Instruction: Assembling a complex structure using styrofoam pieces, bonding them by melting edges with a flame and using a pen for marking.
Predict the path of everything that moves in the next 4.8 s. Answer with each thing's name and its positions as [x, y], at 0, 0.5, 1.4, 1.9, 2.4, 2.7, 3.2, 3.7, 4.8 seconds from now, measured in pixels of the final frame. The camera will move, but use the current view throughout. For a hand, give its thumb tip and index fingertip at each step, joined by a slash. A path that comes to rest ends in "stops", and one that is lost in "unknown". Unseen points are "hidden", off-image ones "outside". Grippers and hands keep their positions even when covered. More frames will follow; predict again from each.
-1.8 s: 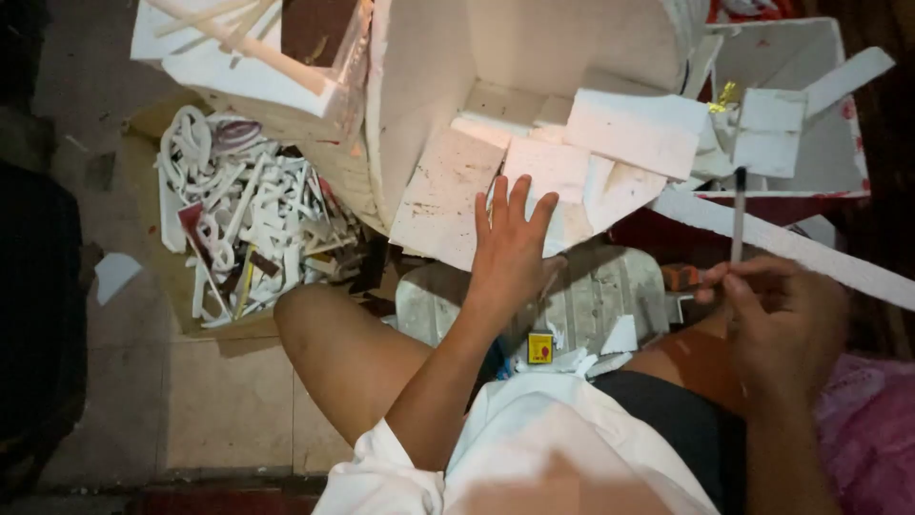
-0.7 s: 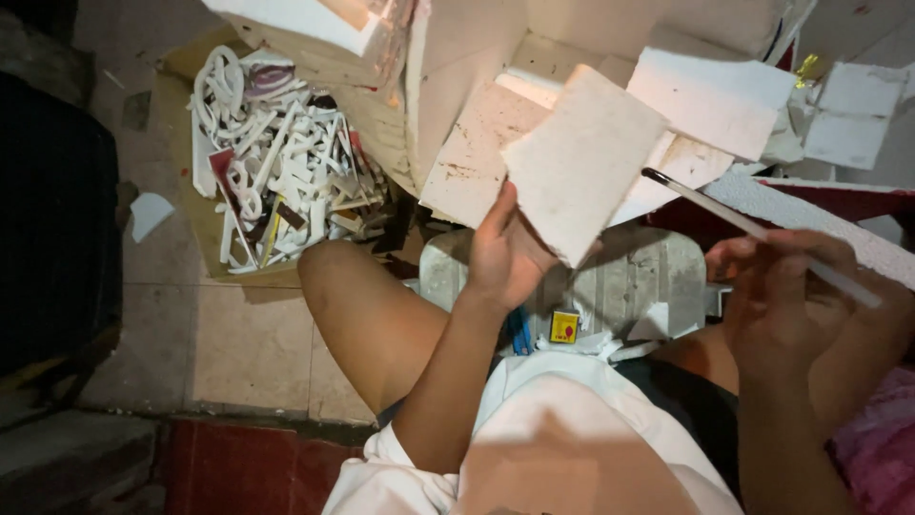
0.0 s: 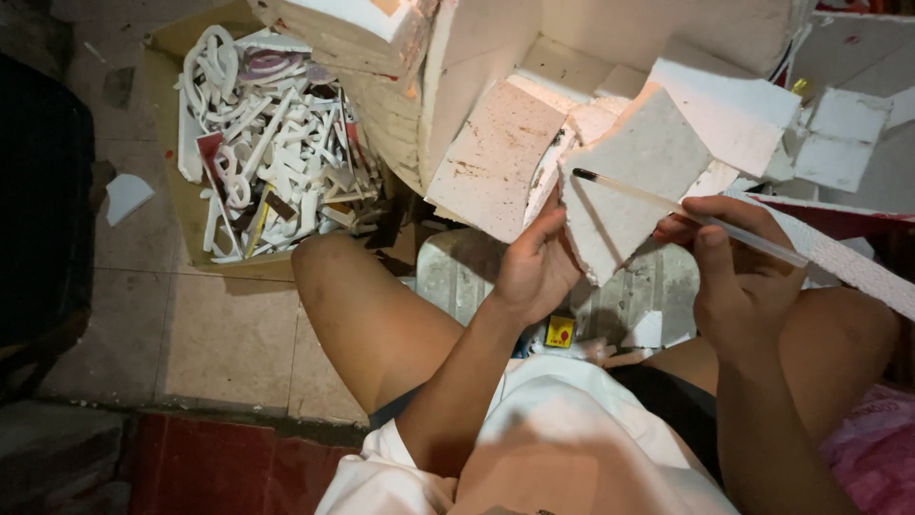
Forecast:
translucent glue stick with a blackened tip: [689, 216] [683, 216] [681, 243] [697, 242] [693, 266] [704, 279] [715, 293] [719, 280] [703, 277]
white styrofoam slab with a curved edge: [631, 183] [634, 183] [627, 177] [629, 173] [624, 166] [620, 162] [612, 157] [606, 154] [608, 150]
left hand: [564, 219]/[582, 168] [560, 215]/[588, 190] [554, 210]/[574, 185] [555, 215]/[573, 169] [548, 209]/[582, 182] [545, 208]/[571, 178] [538, 205]/[541, 189] [535, 203]/[566, 175] [537, 207]/[531, 187]
right hand: [708, 231]/[697, 207] [690, 232]/[687, 206] [684, 256]/[680, 237] [697, 246]/[697, 233] [697, 261]/[706, 272] [718, 272]/[715, 280] [719, 272]/[728, 288] [709, 274]/[730, 282] [701, 278]/[716, 267]

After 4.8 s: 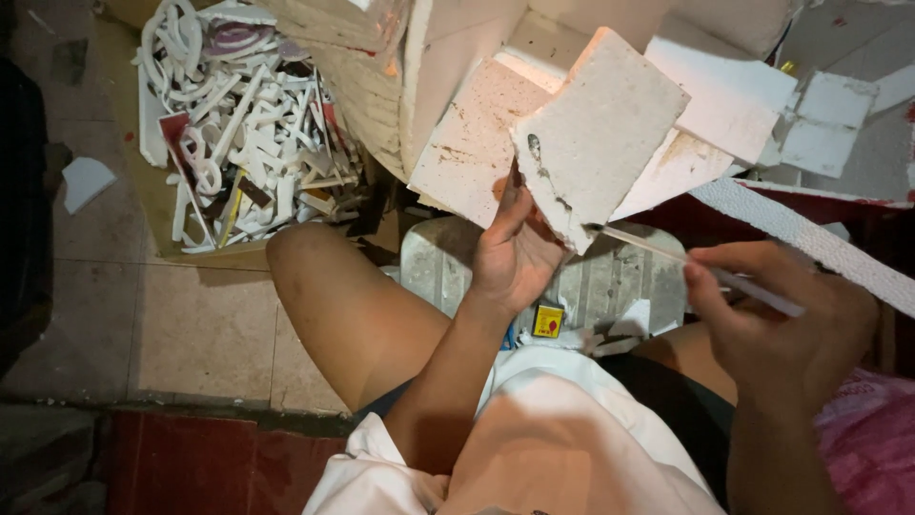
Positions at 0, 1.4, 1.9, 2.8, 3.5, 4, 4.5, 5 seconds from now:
translucent glue stick with a blackened tip: [695, 266] outside outside outside outside outside outside outside
white styrofoam slab with a curved edge: [598, 136] [529, 151] [534, 157] stops
left hand: [525, 196]/[518, 175] [474, 203]/[473, 170] [478, 207]/[477, 183] [472, 206]/[469, 173] [474, 207]/[485, 168] stops
right hand: [692, 268]/[708, 256] outside outside outside outside outside outside outside

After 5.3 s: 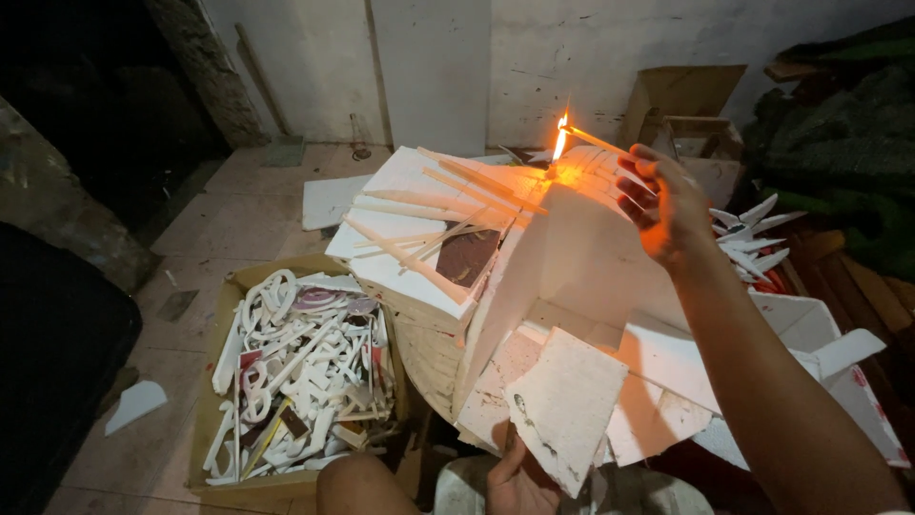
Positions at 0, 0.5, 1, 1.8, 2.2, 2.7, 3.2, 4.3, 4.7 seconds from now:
translucent glue stick with a blackened tip: [619, 152] [724, 277] [784, 393] [679, 440] [682, 461] [688, 444] [687, 459] [723, 472] [717, 468]
white styrofoam slab with a curved edge: [566, 406] [572, 408] [586, 404] [614, 387] [612, 384] [618, 388] [605, 381] stops
left hand: [522, 441]/[533, 407] [527, 445]/[541, 406] [534, 439]/[555, 405] [566, 430]/[568, 388] [570, 441]/[562, 383] [571, 432]/[569, 384] [559, 424]/[562, 383] stops
right hand: [649, 172]/[638, 151] [772, 282]/[747, 273] [836, 387]/[788, 377] [675, 460]/[678, 432] [670, 478]/[669, 452] [678, 450]/[685, 430] [677, 467]/[681, 449] [723, 450]/[732, 483] [712, 452]/[721, 459]

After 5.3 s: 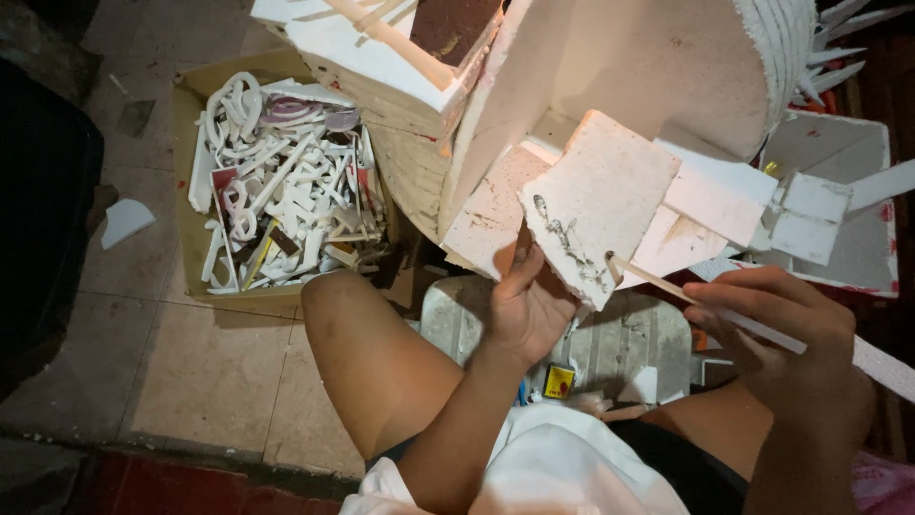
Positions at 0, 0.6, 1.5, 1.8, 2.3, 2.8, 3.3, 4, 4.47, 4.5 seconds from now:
translucent glue stick with a blackened tip: [703, 303] [716, 306] [852, 286] [842, 289] [829, 289] [826, 291] [826, 285] [819, 288] stops
white styrofoam slab with a curved edge: [600, 203] [597, 204] [635, 218] [616, 227] [612, 230] [615, 230] [628, 228] stops
left hand: [541, 250]/[554, 215] [543, 253]/[549, 206] [610, 300]/[645, 268] [603, 297]/[621, 272] [599, 300]/[616, 280] [603, 303]/[612, 284] [566, 291]/[603, 261] [575, 326]/[601, 266] [612, 327]/[624, 272] [611, 327]/[624, 272]
right hand: [692, 320]/[696, 290] [698, 325]/[705, 300] [888, 298]/[884, 284] [882, 310]/[873, 294] [861, 305]/[858, 291] [854, 311]/[848, 289] [871, 311]/[864, 293] stops

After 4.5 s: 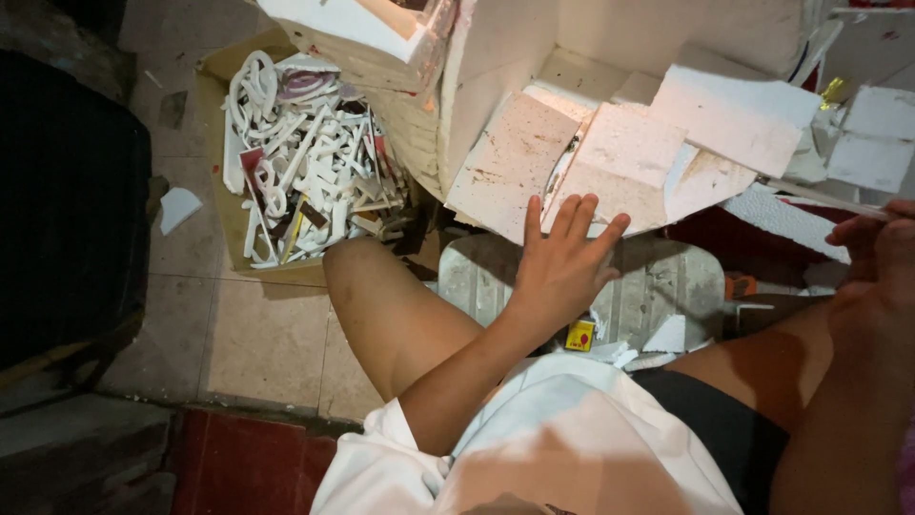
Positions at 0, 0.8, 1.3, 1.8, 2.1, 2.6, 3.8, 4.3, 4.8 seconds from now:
translucent glue stick with a blackened tip: [855, 209] [850, 210] [775, 180] [810, 184] [824, 197] [840, 173] [659, 188] stops
left hand: [613, 274]/[620, 214] [586, 221]/[589, 219] [632, 242]/[607, 193] [614, 245]/[618, 185] [636, 253]/[621, 185] [595, 216]/[584, 189] [607, 219]/[617, 217] [605, 216]/[606, 209] [613, 239]/[617, 217]
right hand: [906, 222]/[897, 206] [907, 227]/[891, 209] [804, 191]/[791, 186] [837, 199]/[829, 189] [846, 216]/[845, 205] [876, 213]/[871, 190] [640, 215]/[640, 191] stops

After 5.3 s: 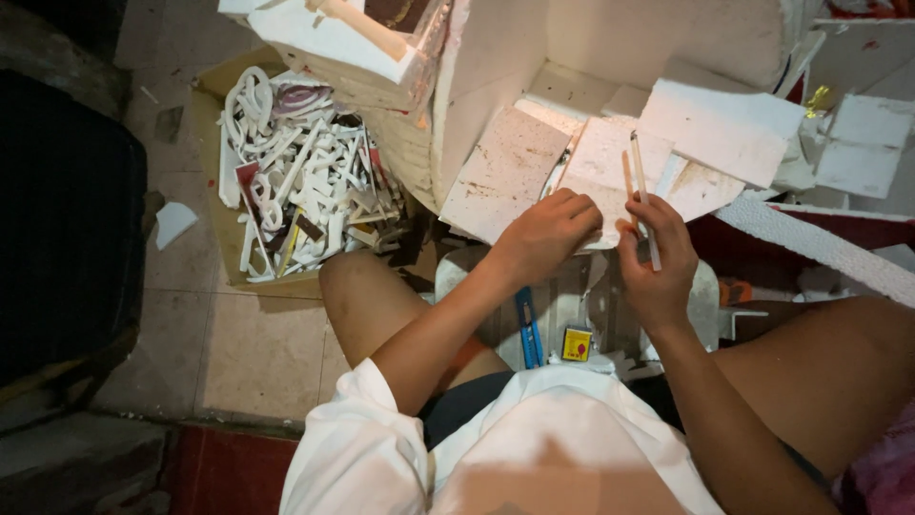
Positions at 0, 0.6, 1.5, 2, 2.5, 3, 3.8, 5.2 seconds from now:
translucent glue stick with a blackened tip: [645, 199] [646, 201] [640, 196] [715, 173] outside outside outside outside
left hand: [597, 227]/[594, 224] [549, 203]/[548, 205] [323, 295]/[295, 276] [619, 232]/[591, 167] [620, 244]/[583, 177] stops
right hand: [626, 227]/[628, 202] [624, 228]/[629, 203] [613, 227]/[628, 196] [680, 203]/[707, 168] outside outside outside outside

